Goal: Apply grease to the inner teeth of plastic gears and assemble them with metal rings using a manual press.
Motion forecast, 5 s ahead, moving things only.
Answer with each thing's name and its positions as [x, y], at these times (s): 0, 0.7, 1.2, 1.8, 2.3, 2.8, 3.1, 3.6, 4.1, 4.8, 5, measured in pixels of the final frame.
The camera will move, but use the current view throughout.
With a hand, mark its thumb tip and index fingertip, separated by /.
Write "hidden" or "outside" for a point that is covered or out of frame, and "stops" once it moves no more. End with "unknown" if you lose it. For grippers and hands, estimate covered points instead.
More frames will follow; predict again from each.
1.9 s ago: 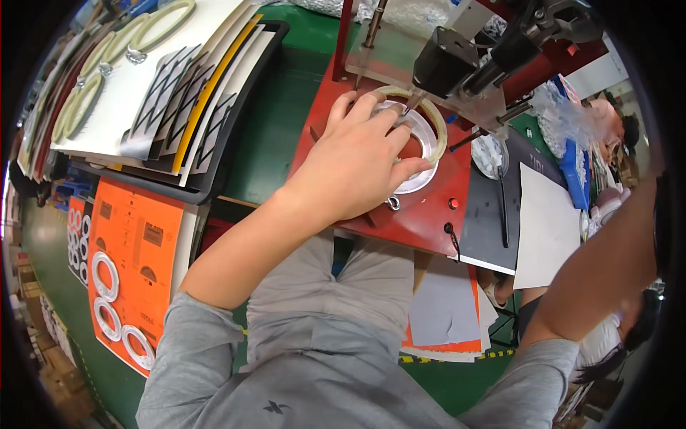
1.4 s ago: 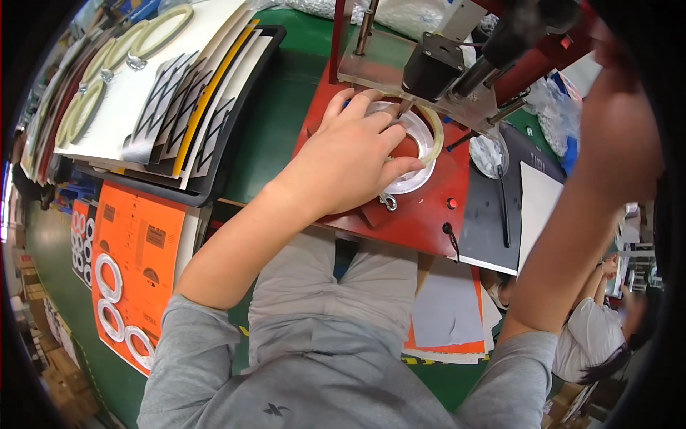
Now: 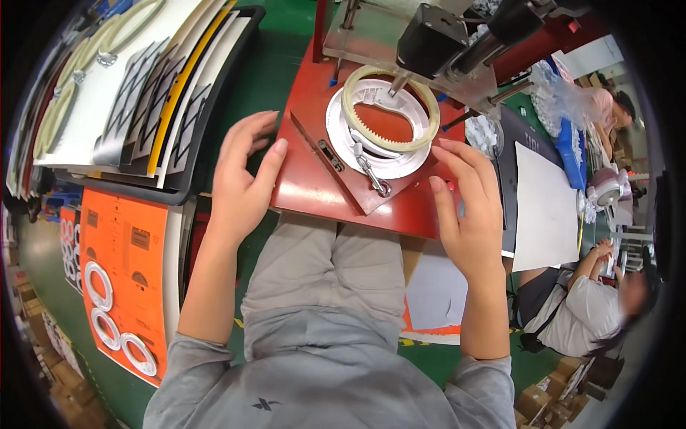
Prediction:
cream gear ring with strap and clasp: [390, 108] [393, 106] [386, 106] [385, 104] [386, 102] [390, 114] [388, 121] [385, 122] [381, 122] stops
left hand: [281, 142]/[275, 115] [376, 150]/[379, 141] [357, 148]/[359, 142] [342, 150]/[342, 141] [333, 180]/[349, 161] [336, 179]/[351, 156] [330, 183]/[348, 151] [344, 123]/[341, 103] [341, 117]/[354, 101] [347, 123]/[348, 98] [351, 125]/[346, 102]
right hand: [436, 181]/[440, 152] [414, 152]/[408, 136] [406, 154]/[396, 139] [400, 150]/[389, 133] [399, 155]/[394, 134] [398, 168]/[385, 146] [386, 173]/[377, 147] [383, 170]/[372, 149] [385, 179]/[371, 148] [382, 122]/[409, 91] [404, 151]/[423, 117]

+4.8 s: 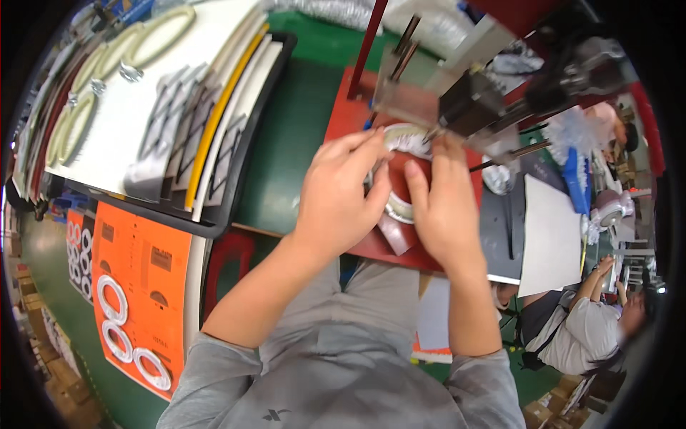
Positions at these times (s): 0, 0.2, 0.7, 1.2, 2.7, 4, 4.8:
cream gear ring with strap and clasp: [408, 169] [411, 176] [412, 168] [401, 216] hidden hidden hidden
silver-white ring housing: [406, 174] [406, 174] [411, 170] [394, 210] hidden hidden hidden
silver-white ring housing: [111, 299] [111, 299] [111, 299] [111, 299] [111, 299] [151, 282] [412, 187]
left hand: [381, 169]/[383, 146] [385, 172]/[380, 148] [382, 153]/[363, 132] [381, 226]/[369, 204] [274, 270]/[274, 267] [161, 276]/[158, 281] [368, 218]/[395, 199]
right hand: [411, 168]/[437, 137] [433, 202]/[452, 171] unknown

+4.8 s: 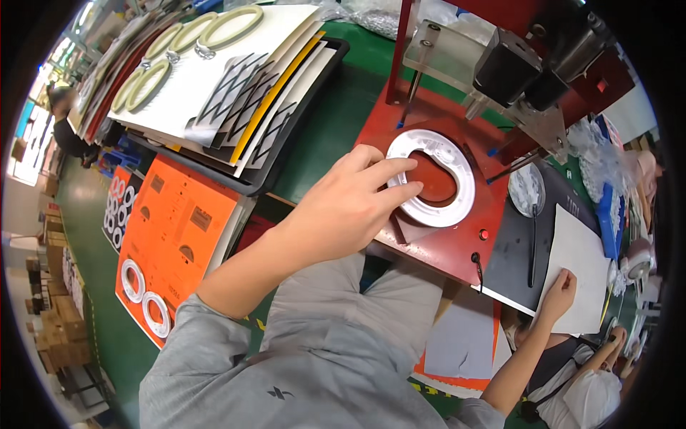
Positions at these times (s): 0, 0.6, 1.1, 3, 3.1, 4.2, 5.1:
cream gear ring with strap and clasp: [230, 27] [230, 23] [270, 93] [422, 287] [423, 290] [443, 298] [411, 255]
black grease brush: [533, 247] [533, 247] [533, 247] [533, 247] [533, 247] [533, 247] [541, 207]
left hand: [388, 203]/[414, 188] [248, 30]/[236, 13] [243, 66]/[243, 45] [380, 280]/[388, 247] [381, 288]/[394, 252] [387, 293]/[402, 267] [370, 256]/[382, 234]
right hand: [565, 271]/[565, 271] [565, 272]/[564, 272] [565, 270]/[565, 270] [436, 301]/[436, 292] [440, 302]/[441, 294] [457, 319]/[475, 296] [548, 227]/[548, 227]

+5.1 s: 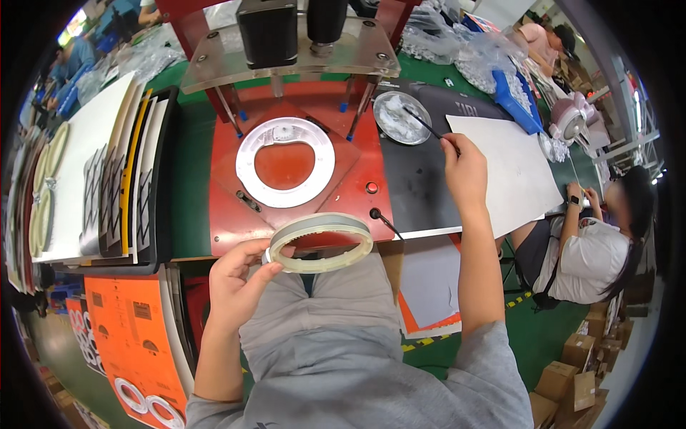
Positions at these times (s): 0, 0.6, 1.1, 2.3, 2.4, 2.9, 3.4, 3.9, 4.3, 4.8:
cream gear ring with strap and clasp: [320, 243] [312, 280] [315, 320] [289, 302] [288, 300] [253, 254] [289, 160] [268, 144] [283, 141] [290, 139]
black grease brush: [429, 127] [453, 188] [347, 239] [446, 147] [445, 150] [442, 157] [438, 167] stops
left hand: [278, 268]/[277, 243] [244, 274]/[238, 244] [267, 300]/[247, 275] [236, 309]/[228, 295] [232, 306]/[225, 291] [196, 270]/[192, 245] [249, 172]/[235, 167] [241, 183]/[236, 178] [303, 161]/[293, 135] [306, 164]/[294, 138]
right hand: [446, 140]/[447, 140] [477, 210]/[463, 196] [407, 242]/[389, 227] [465, 173]/[460, 162] [459, 172]/[455, 162] [428, 179]/[429, 169] [268, 215]/[275, 188] [299, 173]/[298, 150] outside unknown

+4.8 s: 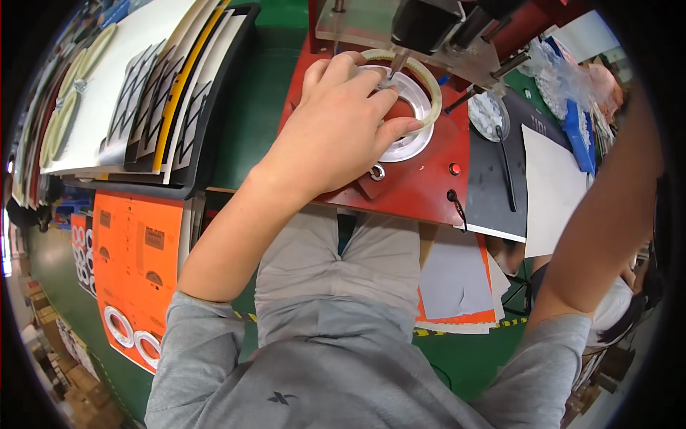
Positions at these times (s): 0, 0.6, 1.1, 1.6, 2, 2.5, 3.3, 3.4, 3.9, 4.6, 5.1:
cream gear ring with strap and clasp: [397, 93] [385, 104] [390, 94] [390, 94] [390, 94] [390, 94] [392, 93] [391, 93] [384, 95] stops
left hand: [403, 125]/[394, 94] [368, 116]/[369, 95] [257, 131]/[262, 114] [253, 132]/[262, 120] [261, 134]/[265, 121] [278, 133]/[278, 119] [369, 140]/[368, 127] [373, 139]/[371, 126] [353, 140]/[356, 130] [339, 148]/[345, 138] [334, 165]/[349, 137]

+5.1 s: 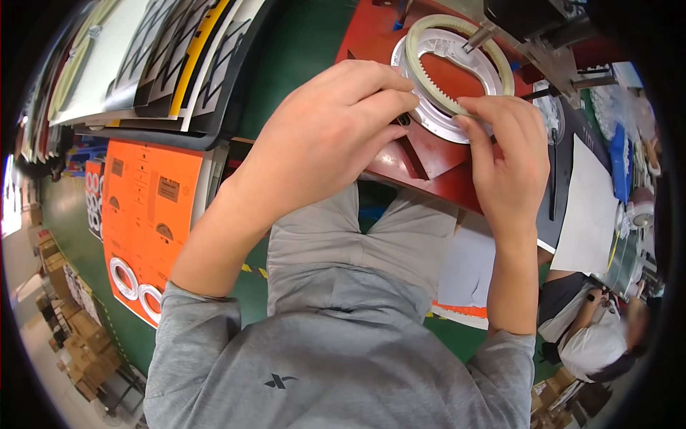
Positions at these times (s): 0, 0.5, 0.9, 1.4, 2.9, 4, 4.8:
cream gear ring with strap and clasp: [460, 69] [456, 81] [454, 85] [454, 81] [448, 83] hidden hidden
left hand: [390, 131]/[414, 103] [380, 124]/[407, 94] [408, 71]/[407, 44] [406, 58]/[414, 46] [420, 64]/[403, 42] [379, 221]/[382, 211] [163, 282]/[164, 291]
right hand: [464, 119]/[469, 106] [443, 126]/[449, 112] [437, 129]/[445, 118] [445, 134]/[439, 112] unknown

